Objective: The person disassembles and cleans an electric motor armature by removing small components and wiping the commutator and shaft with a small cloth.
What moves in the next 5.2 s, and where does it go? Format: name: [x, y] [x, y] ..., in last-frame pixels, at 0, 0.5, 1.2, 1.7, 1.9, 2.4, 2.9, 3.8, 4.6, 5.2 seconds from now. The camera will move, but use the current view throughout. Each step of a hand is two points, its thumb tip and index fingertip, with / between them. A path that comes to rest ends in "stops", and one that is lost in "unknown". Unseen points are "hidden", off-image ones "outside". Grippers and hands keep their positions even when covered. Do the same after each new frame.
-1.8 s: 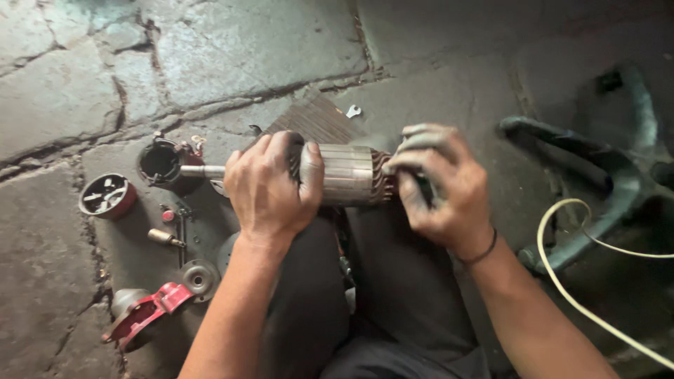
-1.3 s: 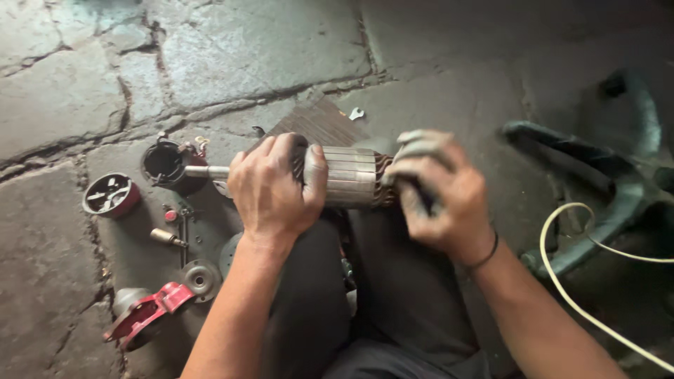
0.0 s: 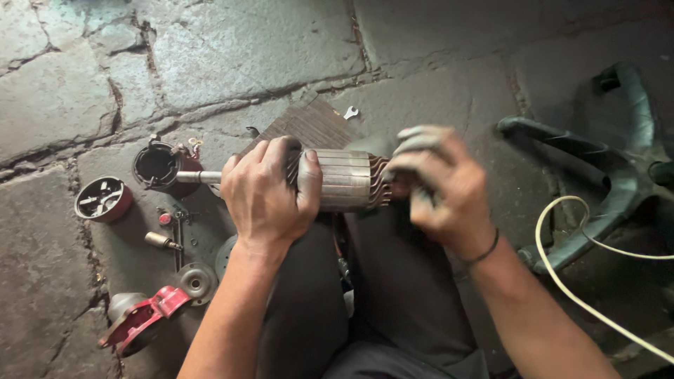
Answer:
small gray abrasive cloth: [401, 178] [402, 173] [388, 190] [396, 165] [385, 180] [380, 191] [420, 156] [389, 172] [386, 181] [414, 166]
right hand: [413, 179]/[395, 164] [420, 172]/[404, 161] [411, 190]/[389, 172] [419, 165]/[405, 153] [413, 182]/[390, 168] [405, 202]/[376, 180] [433, 156]/[424, 144] [397, 169]/[394, 159] [400, 183]/[377, 168] [431, 170]/[406, 152]

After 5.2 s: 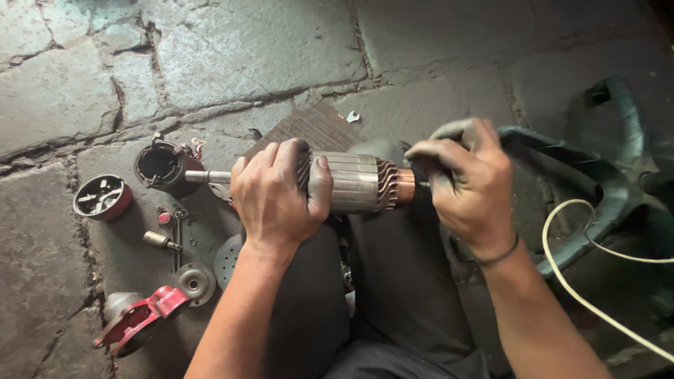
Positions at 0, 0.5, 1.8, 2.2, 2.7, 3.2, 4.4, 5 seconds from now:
small gray abrasive cloth: [419, 165] [400, 164] [392, 169] [384, 185] [380, 192] [419, 152] [386, 169] [390, 144]
right hand: [436, 170]/[412, 152] [419, 171]/[396, 157] [413, 166]/[391, 156] [411, 179]/[383, 170] [402, 188]/[373, 175] [424, 151]/[425, 143] [382, 171]/[390, 161] [386, 143]/[396, 138]

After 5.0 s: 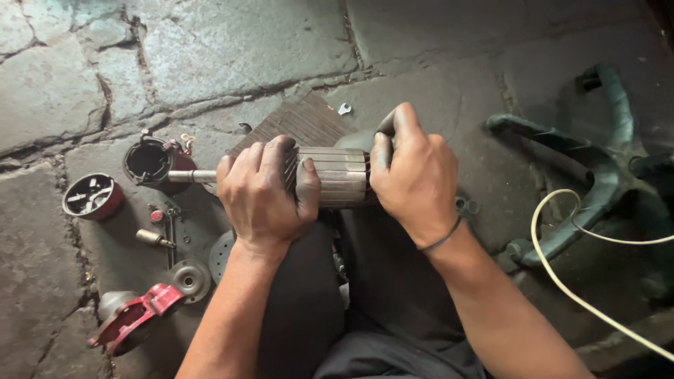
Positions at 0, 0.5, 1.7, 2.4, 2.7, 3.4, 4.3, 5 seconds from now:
small gray abrasive cloth: [382, 137] [400, 187] [381, 170] [396, 162] [392, 166] [402, 221] [392, 190] [392, 179]
left hand: [308, 160]/[286, 138] [306, 162]/[287, 140] [307, 166]/[286, 141] [310, 172]/[287, 143] [312, 175]/[288, 146] stops
right hand: [379, 136]/[388, 131] [402, 163]/[404, 163] [378, 163]/[388, 158] [386, 155]/[397, 152] [387, 160]/[397, 155] [398, 202]/[406, 196] [407, 197]/[392, 179] [415, 184]/[398, 168]

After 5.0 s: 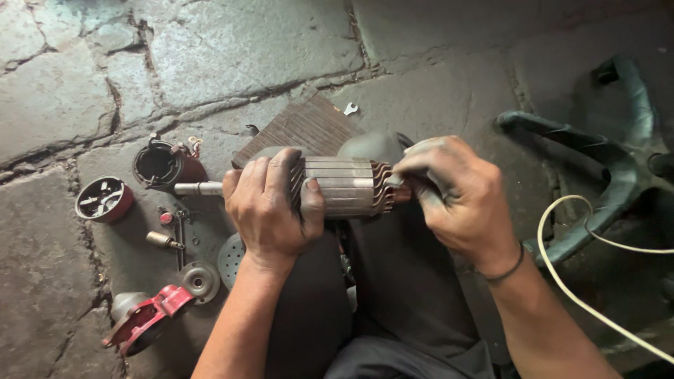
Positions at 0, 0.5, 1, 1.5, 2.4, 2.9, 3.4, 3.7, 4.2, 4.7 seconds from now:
small gray abrasive cloth: [396, 180] [394, 183] [383, 196] [385, 192] [403, 180] [430, 160] [389, 165] [391, 153] [383, 182] [384, 175]
left hand: [315, 179]/[293, 150] [313, 181]/[293, 151] [314, 184]/[290, 152] [314, 183]/[290, 151] [339, 233]/[334, 158] [337, 209]/[334, 141] [332, 202]/[336, 141] [335, 198]/[336, 143] [333, 202]/[337, 142] [329, 195]/[337, 141]
right hand: [421, 185]/[402, 169] [418, 183]/[397, 167] [420, 194]/[391, 175] [418, 191]/[391, 171] [415, 178]/[406, 167] [435, 160]/[434, 149] [389, 160]/[395, 156] [385, 144]/[396, 145] [377, 169]/[395, 168] [378, 161]/[397, 158]

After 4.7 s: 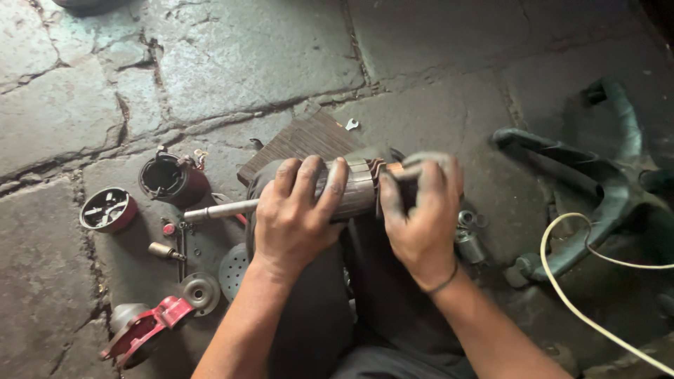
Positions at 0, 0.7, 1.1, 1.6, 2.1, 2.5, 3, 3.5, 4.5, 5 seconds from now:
small gray abrasive cloth: [385, 188] [383, 176] [382, 181] [379, 151] [414, 193] [388, 157] [385, 152] [380, 149] [431, 192] [404, 212]
left hand: [332, 208]/[341, 157] [335, 214]/[343, 158] [335, 215]/[346, 162] [331, 206]/[345, 164] [335, 211]/[347, 164] [338, 216]/[346, 164] [335, 213]/[346, 163] [333, 210]/[347, 163] [342, 219]/[342, 164] [358, 240]/[342, 163]
right hand: [380, 175]/[398, 172] [380, 165]/[395, 162] [384, 176]/[396, 172] [379, 148]/[391, 144] [421, 179]/[417, 167] [380, 153]/[385, 151] [379, 153]/[386, 146] [378, 148]/[385, 139] [425, 190]/[428, 185] [405, 192]/[403, 182]

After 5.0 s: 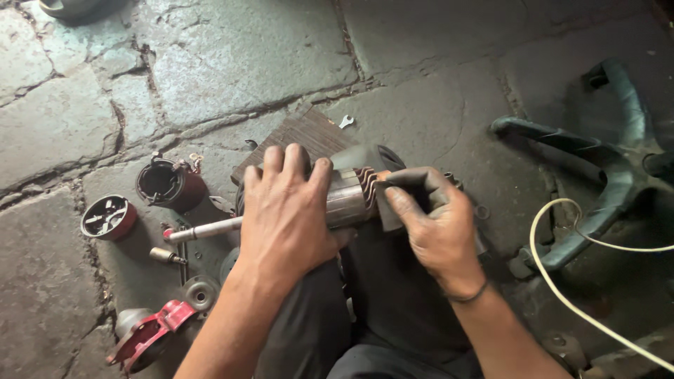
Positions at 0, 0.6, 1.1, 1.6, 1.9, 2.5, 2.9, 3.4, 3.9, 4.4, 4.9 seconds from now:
small gray abrasive cloth: [389, 208] [373, 209] [372, 201] [372, 184] [364, 163] [358, 161] [372, 183] [380, 204] [378, 172] [360, 146] [362, 146]
left hand: [344, 238]/[324, 162] [336, 232]/[323, 169] [339, 232]/[324, 167] [337, 238]/[325, 167] [343, 236]/[328, 168] [342, 238]/[328, 170] [340, 238]/[328, 169] [345, 239]/[330, 172] [341, 214]/[327, 152] [357, 224]/[330, 167] [355, 227]/[333, 158]
right hand: [389, 189]/[387, 179] [373, 192]/[385, 187] [370, 193]/[381, 187] [371, 182]/[382, 177] [361, 155]/[372, 149] [359, 154]/[369, 149] [372, 182]/[382, 177] [378, 196]/[386, 191] [374, 173]/[383, 163] [359, 141]/[370, 137] [360, 139]/[372, 137]

